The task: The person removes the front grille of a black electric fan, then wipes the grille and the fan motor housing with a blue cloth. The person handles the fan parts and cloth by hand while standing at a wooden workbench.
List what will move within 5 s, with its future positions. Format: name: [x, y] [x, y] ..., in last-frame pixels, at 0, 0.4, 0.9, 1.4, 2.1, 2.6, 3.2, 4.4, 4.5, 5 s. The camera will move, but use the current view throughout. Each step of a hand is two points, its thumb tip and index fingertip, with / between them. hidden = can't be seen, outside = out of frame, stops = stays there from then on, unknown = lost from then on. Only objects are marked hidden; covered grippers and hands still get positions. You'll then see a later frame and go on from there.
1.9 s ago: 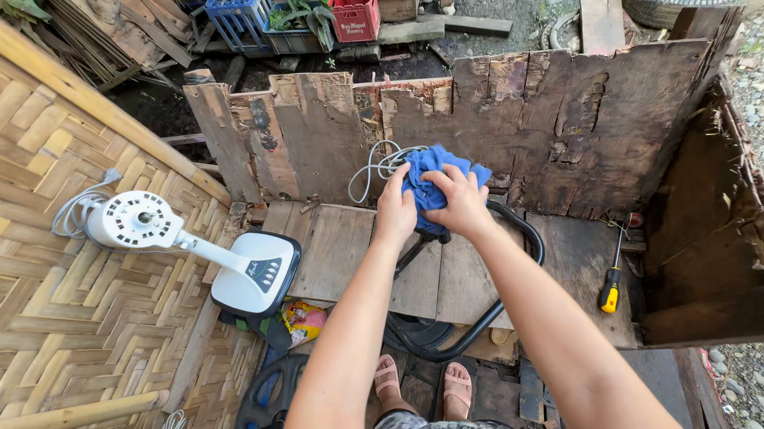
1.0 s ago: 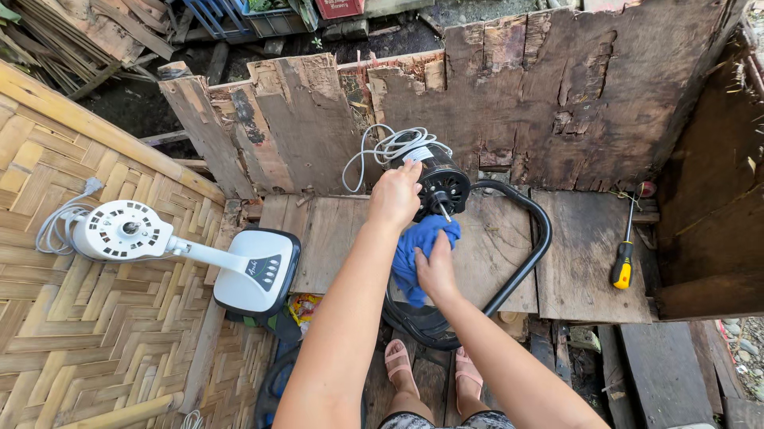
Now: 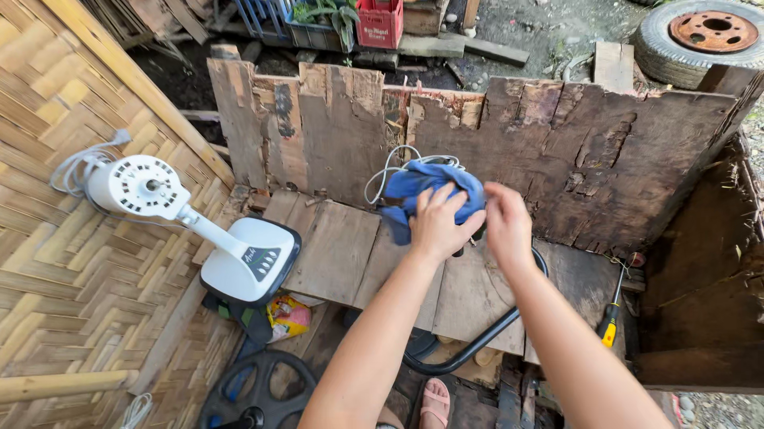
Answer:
blue cloth: [430, 194] [420, 198] [422, 156] [434, 165] [483, 139] [448, 163] [482, 152] [483, 184] [484, 223] [476, 244]
left hand: [476, 212]/[463, 193] [428, 197]/[426, 188] [428, 156]/[429, 147] [429, 159]/[430, 149] [471, 118]/[475, 110] [455, 167]/[443, 154] [452, 171]/[456, 150] [450, 170]/[455, 162] stops
right hand: [492, 198]/[489, 185] [457, 163]/[449, 162] [450, 175]/[453, 159] [448, 177]/[450, 163] [502, 148]/[498, 124] [462, 165]/[462, 160] [462, 163]/[452, 163] [475, 181]/[462, 185] [478, 209]/[464, 210] [461, 243]/[470, 228]

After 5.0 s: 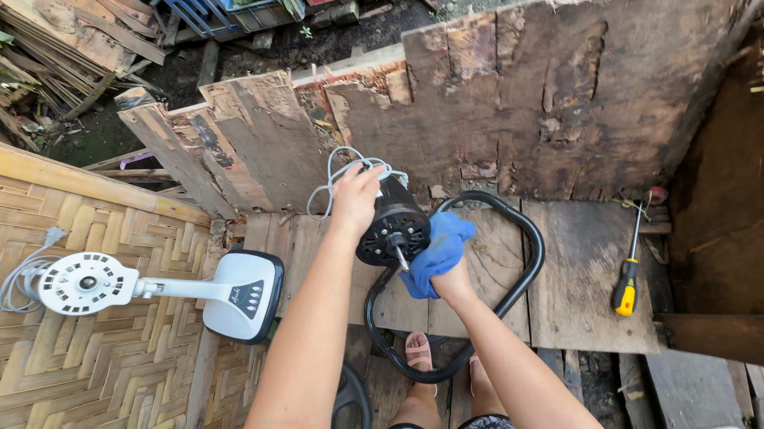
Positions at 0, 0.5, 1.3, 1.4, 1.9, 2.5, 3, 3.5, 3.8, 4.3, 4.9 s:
blue cloth: [437, 250] [448, 246] [432, 247] [423, 256] [397, 168] [422, 270] [435, 237] [429, 228] [447, 221] [499, 256] [387, 332]
left hand: [375, 182]/[380, 168] [372, 182]/[378, 169] [373, 183]/[378, 172] [377, 183]/[384, 172] [373, 187]/[381, 171] [376, 183]/[383, 168] [372, 184]/[380, 168] [367, 186]/[373, 169] [370, 185]/[375, 168] [376, 178]/[374, 161] [371, 333]/[375, 329]
right hand: [420, 255]/[428, 233] [428, 250]/[433, 231] [428, 275]/[428, 255] [425, 274]/[424, 250] [397, 194]/[395, 187] [409, 258]/[401, 253] [410, 225]/[401, 220] [421, 233]/[415, 217] [471, 213]/[463, 194] [524, 279]/[519, 257] [395, 377]/[388, 346]

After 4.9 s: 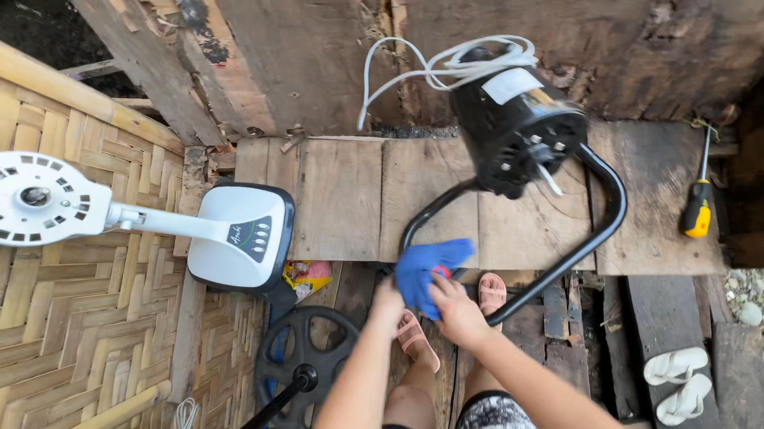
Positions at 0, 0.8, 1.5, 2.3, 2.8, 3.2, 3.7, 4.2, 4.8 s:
blue cloth: [427, 272] [453, 204] [461, 236] [511, 222] [520, 212] [507, 213] [512, 209] [530, 212] [501, 197]
left hand: [402, 275]/[401, 271] [426, 288]/[419, 281] [442, 227]/[435, 213] [526, 227]/[517, 210] [500, 230]/[503, 200] [515, 227]/[517, 199] [530, 213]/[523, 191] [491, 222]/[498, 194] [467, 219]/[471, 183]
right hand: [438, 319]/[430, 287] [476, 211]/[486, 204] [511, 255]/[497, 241] [546, 203]/[534, 192] [542, 182]/[533, 168] [534, 207]/[529, 194] [540, 183]/[536, 174] [567, 166]/[566, 166] [545, 182]/[547, 161]

